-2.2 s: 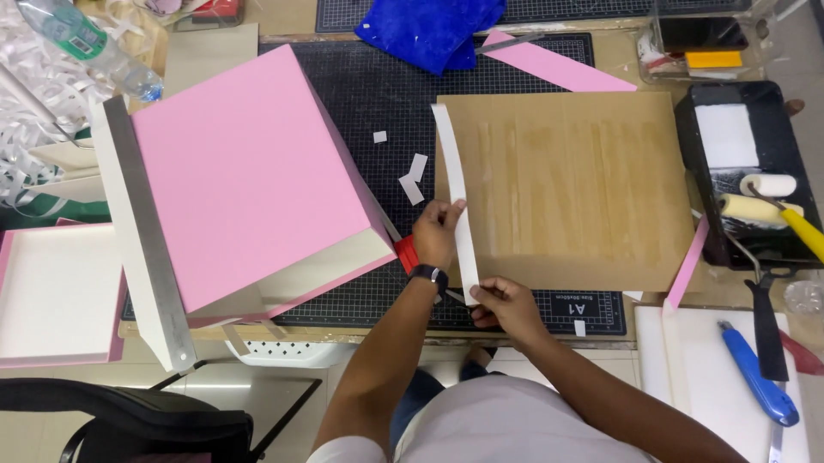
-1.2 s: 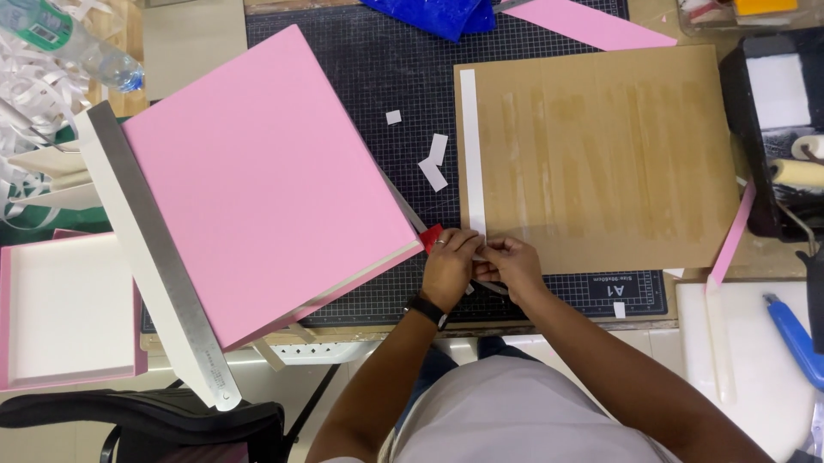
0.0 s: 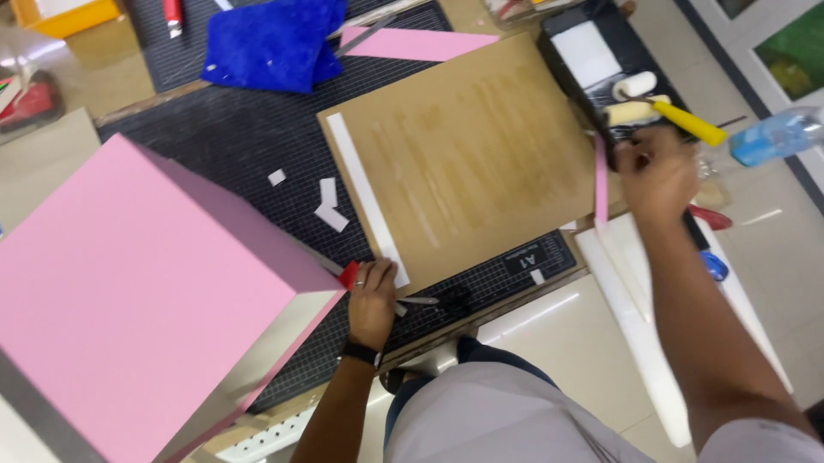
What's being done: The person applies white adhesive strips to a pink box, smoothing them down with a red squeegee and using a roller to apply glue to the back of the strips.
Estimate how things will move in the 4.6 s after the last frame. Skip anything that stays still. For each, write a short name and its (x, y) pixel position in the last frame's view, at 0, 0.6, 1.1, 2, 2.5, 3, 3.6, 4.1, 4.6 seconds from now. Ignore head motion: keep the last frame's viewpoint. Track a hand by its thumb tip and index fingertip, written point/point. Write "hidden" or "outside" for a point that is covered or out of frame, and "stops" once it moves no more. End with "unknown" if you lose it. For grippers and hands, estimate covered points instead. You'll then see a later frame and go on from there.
yellow-handled glue roller: (669, 112) (679, 94) (635, 55) (654, 51) (652, 52) (639, 60) (355, 302) (331, 299) (308, 192)
left hand: (387, 281)/(395, 265) (395, 284)/(396, 263) (401, 275)/(398, 260) (400, 274)/(400, 262) (403, 273)/(402, 263) (401, 280)/(399, 268) (400, 291)/(391, 272) stops
right hand: (628, 145)/(640, 136) (670, 121)/(671, 95) (623, 73)/(621, 62) (643, 68)/(638, 61) (643, 69)/(641, 59) (640, 72)/(641, 57) (407, 280)/(407, 269) (391, 280)/(397, 272) (359, 179)/(361, 170)

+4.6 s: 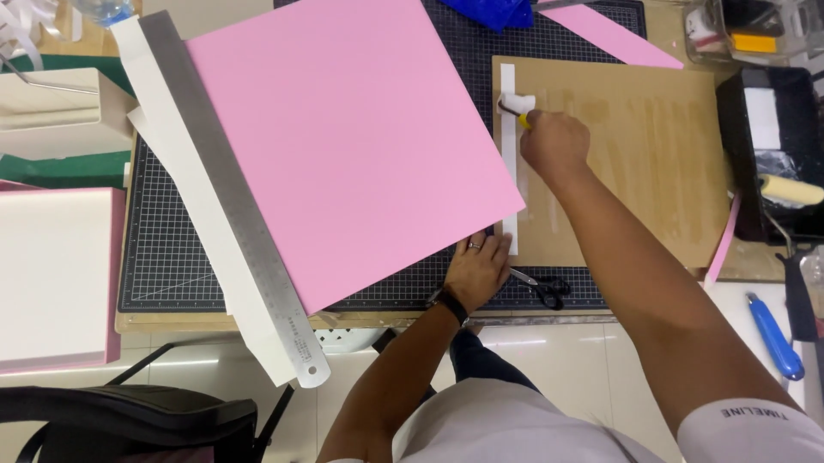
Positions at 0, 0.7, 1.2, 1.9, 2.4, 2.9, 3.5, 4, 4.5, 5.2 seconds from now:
white paper strip: (509, 159) (507, 160) (516, 158) (502, 212) (496, 236) (507, 152) hidden hidden (544, 143) (525, 148)
yellow-handled glue roller: (521, 120) (521, 113) (527, 104) (550, 102) (566, 102) (565, 202) (566, 240) (622, 231) (643, 235) (760, 204)
left hand: (508, 261)/(510, 236) (505, 262)/(508, 237) (528, 251)/(547, 235) (520, 43)/(516, 45) (507, 54)/(495, 64) (514, 63)/(501, 53) (518, 59)/(502, 52) (518, 48)/(514, 51) (571, 246)/(545, 243) (527, 245)/(499, 236)
right hand: (528, 134)/(529, 127) (527, 132)/(524, 126) (525, 129)/(524, 121) (513, 145)/(508, 146) (514, 152)/(511, 159) (521, 262)/(527, 226) (540, 294)/(539, 262) (586, 274)/(579, 259) (599, 262)/(591, 248) (724, 232)/(740, 215)

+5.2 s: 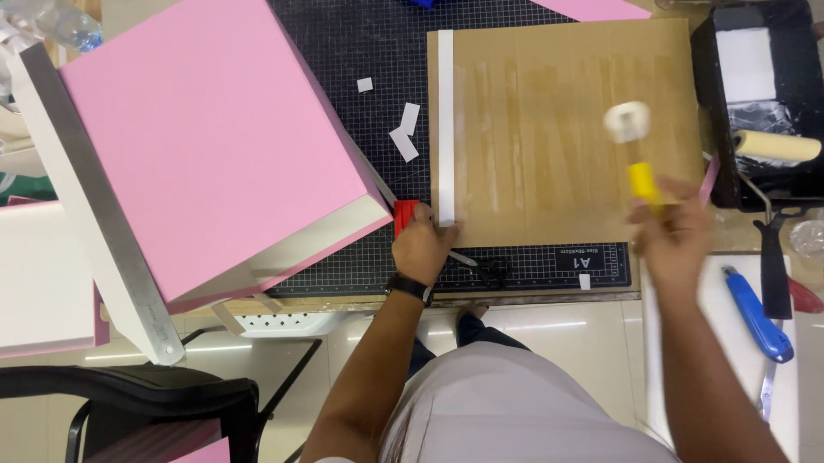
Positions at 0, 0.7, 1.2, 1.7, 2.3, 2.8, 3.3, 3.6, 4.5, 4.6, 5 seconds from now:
white paper strip: (447, 129) (447, 132) (487, 151) (576, 249) (415, 192) (250, 150) (133, 178) (151, 192) stops
yellow-handled glue roller: (640, 171) (807, 156) outside outside hidden hidden hidden hidden hidden hidden hidden
left hand: (458, 228)/(430, 219) (437, 222)/(428, 220) (480, 212)/(472, 213) (561, 212)/(575, 184) (254, 320)/(282, 232) unknown
right hand: (645, 203)/(661, 183) (803, 170)/(821, 158) (667, 163)/(671, 148) (516, 248)/(505, 221) (421, 229)/(434, 236) (314, 321)/(316, 328) (257, 318)/(258, 329) (241, 323)/(246, 344) (232, 323)/(243, 347) stops

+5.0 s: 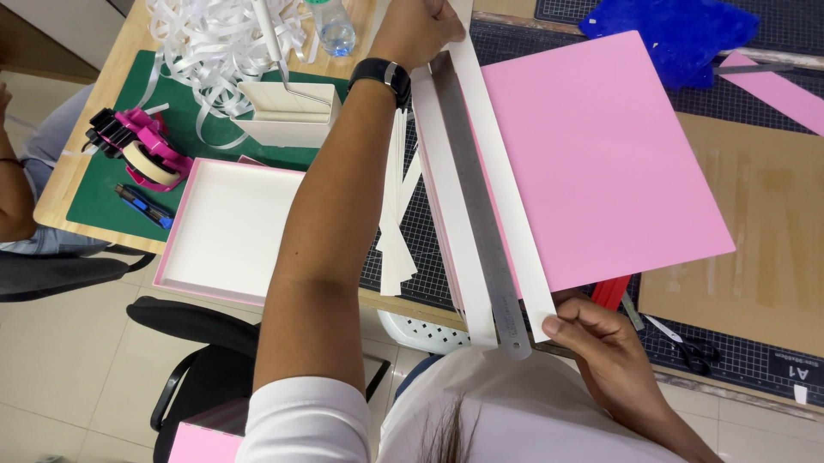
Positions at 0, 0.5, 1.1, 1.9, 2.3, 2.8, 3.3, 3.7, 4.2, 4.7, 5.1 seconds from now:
left hand: (457, 31)/(454, 42) (458, 34)/(453, 43) (457, 37)/(453, 43) (454, 39)/(441, 45) (455, 40)/(440, 46) (456, 38)/(453, 46) (455, 39)/(456, 47) (456, 39)/(447, 47) (456, 40)/(452, 48) (418, 17)/(419, 8) (327, 155)/(328, 135)
right hand: (548, 322)/(562, 344) (546, 323)/(554, 344) (544, 323)/(557, 345) (544, 322)/(556, 344) (542, 322)/(555, 344) (541, 323)/(556, 346) (539, 323)/(554, 344) (536, 322)/(556, 345) (536, 324)/(544, 344) (522, 339)/(504, 328) (520, 343)/(521, 342)

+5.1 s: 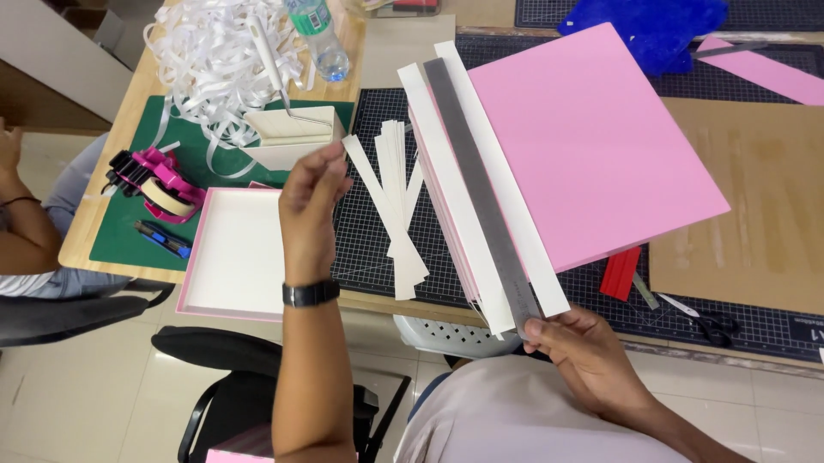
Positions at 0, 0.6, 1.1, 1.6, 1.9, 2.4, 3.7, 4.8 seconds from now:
steel ruler: (482, 199) outside (668, 252) (660, 258) stops
red squeegee: (621, 273) (621, 273) (621, 273) (625, 266) (727, 221) (516, 176) (455, 76) (543, 286)
left hand: (337, 166)/(336, 149) (366, 224)/(363, 212) (407, 236)/(407, 234) (393, 288)/(405, 269) (512, 256)/(509, 188) (550, 320)/(539, 239) (500, 280)/(495, 252) (483, 263)/(487, 248)
right hand: (536, 328)/(537, 326) (720, 347)/(718, 345) (653, 261)/(665, 262) (605, 266)/(637, 257) (717, 224)/(737, 223) (534, 175)/(514, 155) (470, 78)/(459, 62) (562, 269)/(534, 269)

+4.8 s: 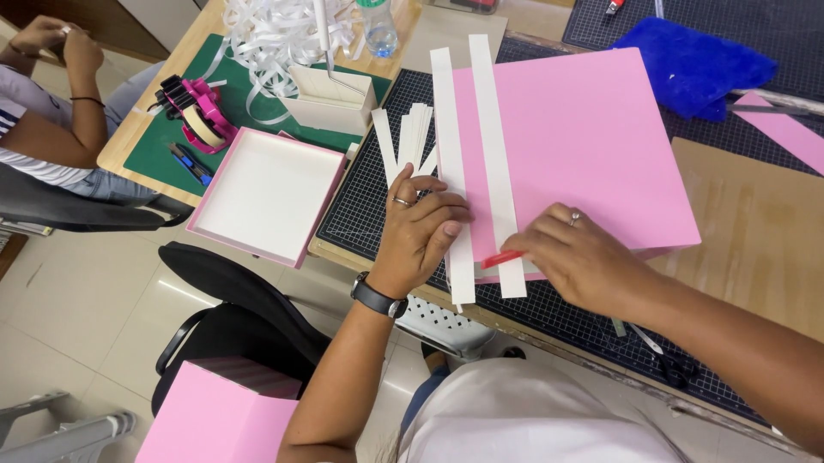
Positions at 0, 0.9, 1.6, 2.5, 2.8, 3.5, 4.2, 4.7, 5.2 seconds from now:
red squeegee: (505, 257) (533, 204) (542, 237) (538, 243) (520, 238) (491, 85) (487, 58) (493, 145) (509, 82)
right hand: (531, 254)/(507, 250) (555, 205)/(535, 189) (567, 239)/(543, 228) (559, 247)/(537, 234) (541, 238)/(519, 230) (512, 84)/(497, 72) (508, 57)/(494, 47) (515, 152)/(503, 141) (527, 91)/(519, 70)

